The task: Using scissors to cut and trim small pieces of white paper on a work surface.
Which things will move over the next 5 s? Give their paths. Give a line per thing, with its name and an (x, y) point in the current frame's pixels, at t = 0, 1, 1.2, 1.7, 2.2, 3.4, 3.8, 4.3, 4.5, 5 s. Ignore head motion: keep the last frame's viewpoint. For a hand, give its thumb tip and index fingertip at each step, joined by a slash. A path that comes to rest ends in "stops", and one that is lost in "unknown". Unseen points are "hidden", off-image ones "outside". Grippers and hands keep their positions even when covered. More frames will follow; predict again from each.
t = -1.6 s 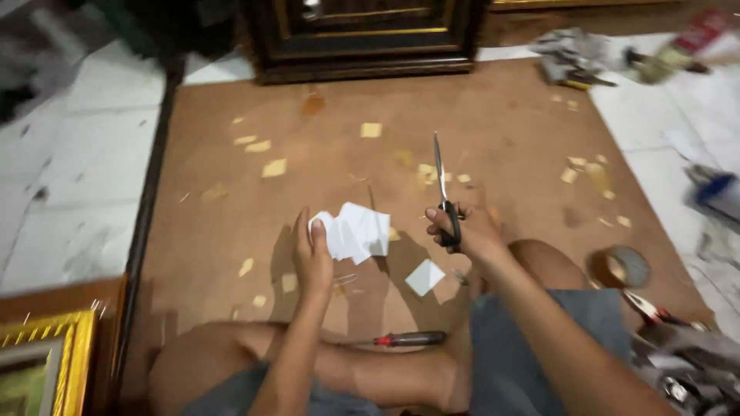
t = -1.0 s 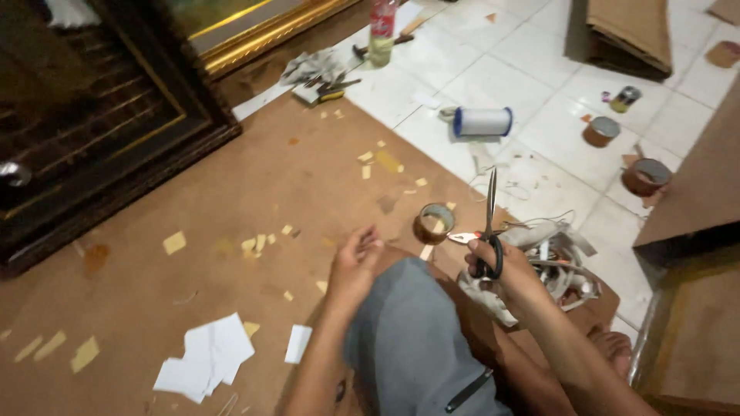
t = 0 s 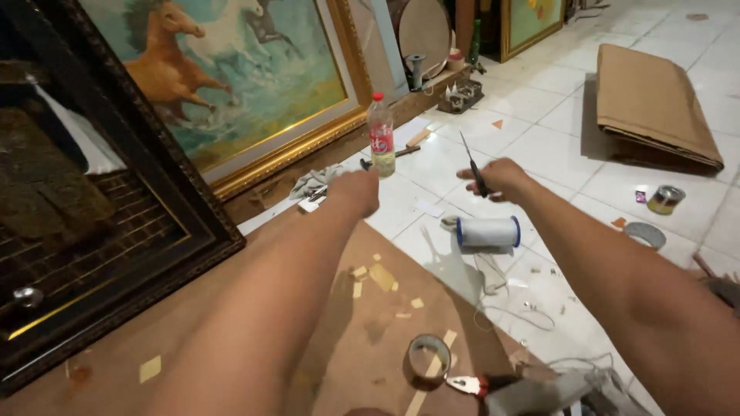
black-handled scissors: (474, 169) (434, 162) (446, 154) (445, 156) (445, 157) (420, 195) (414, 194) (285, 230) (253, 248) (187, 300)
long white paper strip: (409, 131) (409, 131) (409, 131) (409, 131) (397, 133) (411, 207) (364, 251) (253, 296) (236, 324) (182, 402)
small white paper slip: (428, 207) (428, 207) (428, 207) (428, 207) (428, 207) hidden (397, 210) (289, 255) (257, 269) (186, 318)
left hand: (369, 192)/(368, 180) (403, 195)/(399, 189) (405, 186)/(401, 180) (402, 132)/(390, 125) (391, 136)/(385, 139) (403, 207)/(395, 209) (350, 257)/(353, 248) (232, 309)/(241, 292) (218, 341)/(223, 334) (181, 344)/(185, 341)
right hand: (459, 173)/(476, 181) (427, 165)/(443, 170) (435, 159)/(449, 165) (439, 162)/(451, 167) (437, 160)/(451, 167) (426, 209)/(433, 203) (403, 206)/(411, 207) (282, 252)/(289, 240) (253, 274)/(260, 261) (189, 329)/(199, 310)

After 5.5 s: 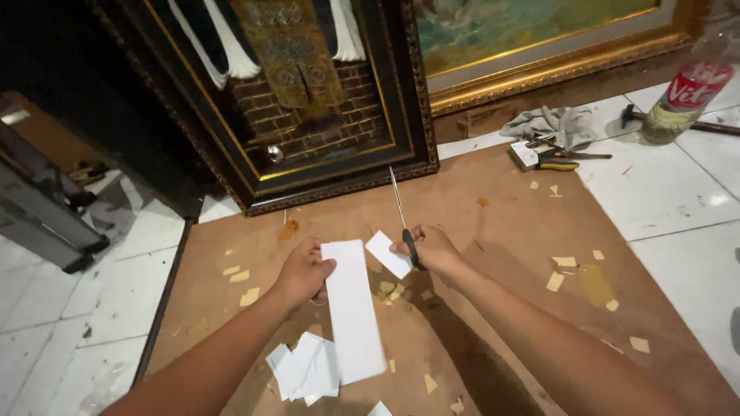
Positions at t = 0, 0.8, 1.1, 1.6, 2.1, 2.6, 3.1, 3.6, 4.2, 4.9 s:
black-handled scissors: (406, 229) (377, 288) (344, 319) (325, 319) (329, 304) (339, 294) stops
long white paper strip: (353, 310) (279, 272) (297, 247) (321, 234) (329, 243) (343, 239) (351, 241) (350, 241) (346, 242) (342, 243)
small white paper slip: (387, 254) (404, 292) (412, 310) stops
left hand: (332, 266)/(326, 253) (241, 305)/(235, 298) (268, 283)/(262, 272) (299, 269)/(290, 259) (295, 283)/(288, 269) (311, 275)/(311, 258) (315, 274)/(317, 257) (314, 274)/(315, 255) (310, 275)/(312, 254) (305, 276)/(309, 255)
right hand: (392, 253)/(407, 249) (369, 293)/(398, 270) (338, 320)/(370, 301) (332, 324)/(358, 321) (334, 306)/(354, 309) (346, 301)/(368, 301) (350, 299)/(369, 293) stops

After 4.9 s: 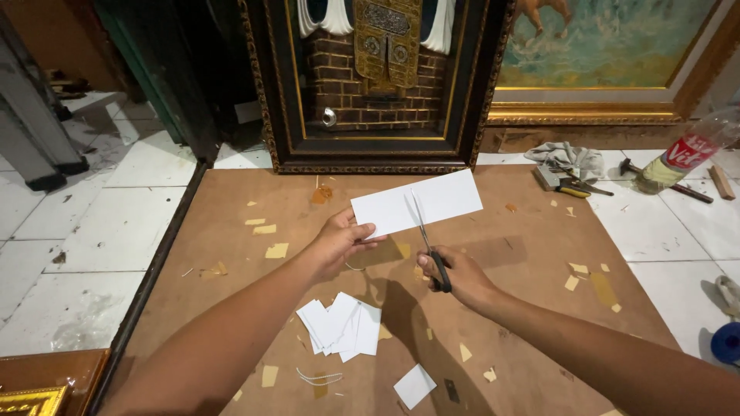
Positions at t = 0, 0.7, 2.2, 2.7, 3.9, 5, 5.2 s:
black-handled scissors: (427, 243) (427, 246) (451, 300) (451, 307) (454, 318) stops
long white paper strip: (416, 205) (414, 207) (397, 239) (404, 243) (403, 232) (416, 224) (417, 227)
white paper rectangle: hidden hidden (447, 246) (447, 246) (412, 228) hidden hidden
left hand: (372, 228)/(369, 212) (372, 231)/(370, 215) (385, 249)/(379, 235) (391, 247)/(387, 234) (402, 209)/(379, 207) (400, 230)/(394, 227) (399, 232)/(394, 230)
right hand: (418, 259)/(422, 258) (420, 263)/(424, 262) (471, 320)/(466, 305) (469, 335)/(460, 327) (423, 225)/(419, 225) (435, 232)/(435, 217) (433, 239)/(435, 220)

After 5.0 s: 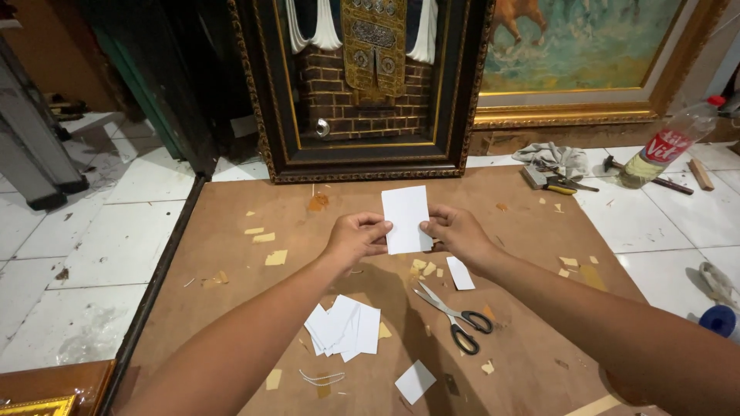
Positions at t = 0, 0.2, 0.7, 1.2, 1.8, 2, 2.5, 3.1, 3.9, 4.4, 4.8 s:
black-handled scissors: (447, 311) (447, 311) (448, 310) (440, 310) (424, 276) (415, 257) (407, 255) (405, 251) (403, 259) (408, 254) (419, 254)
long white paper strip: (406, 220) (407, 223) (399, 227) (387, 221) (363, 202) (369, 206) (373, 207) (373, 207) (370, 216) (380, 220) (399, 231)
left hand: (391, 226)/(385, 224) (390, 228)/(385, 227) (384, 232)/(379, 231) (372, 228)/(370, 225) (350, 211)/(346, 209) (356, 215)/(353, 212) (358, 217)/(355, 213) (358, 216)/(356, 212) (370, 224)/(360, 216) (382, 227)/(369, 218) (401, 238)/(388, 230)
right hand: (424, 226)/(424, 213) (422, 233)/(424, 216) (464, 339)/(477, 325) (460, 330)/(464, 316) (421, 295)/(431, 296) (414, 277)/(426, 287) (406, 273)/(418, 285) (406, 268)/(416, 281) (407, 277)/(421, 289) (407, 271)/(422, 283) (415, 268)/(427, 279)

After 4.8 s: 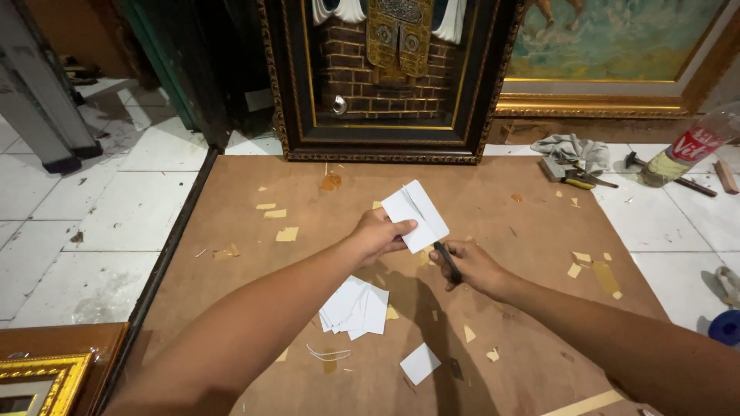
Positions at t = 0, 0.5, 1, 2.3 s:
black-handled scissors: (436, 240) (458, 263) (483, 279) (451, 252)
long white paper strip: (415, 216) (437, 244) (455, 244) (367, 225)
small white paper slip: (472, 251) (472, 251) (472, 251) (431, 248)
left hand: (417, 223)/(403, 215) (427, 212)/(423, 213) (439, 228)/(435, 230) (346, 233)/(347, 229)
right hand: (429, 254)/(441, 266) (460, 284)/(473, 286) (490, 302)/(500, 296) (445, 276)/(454, 271)

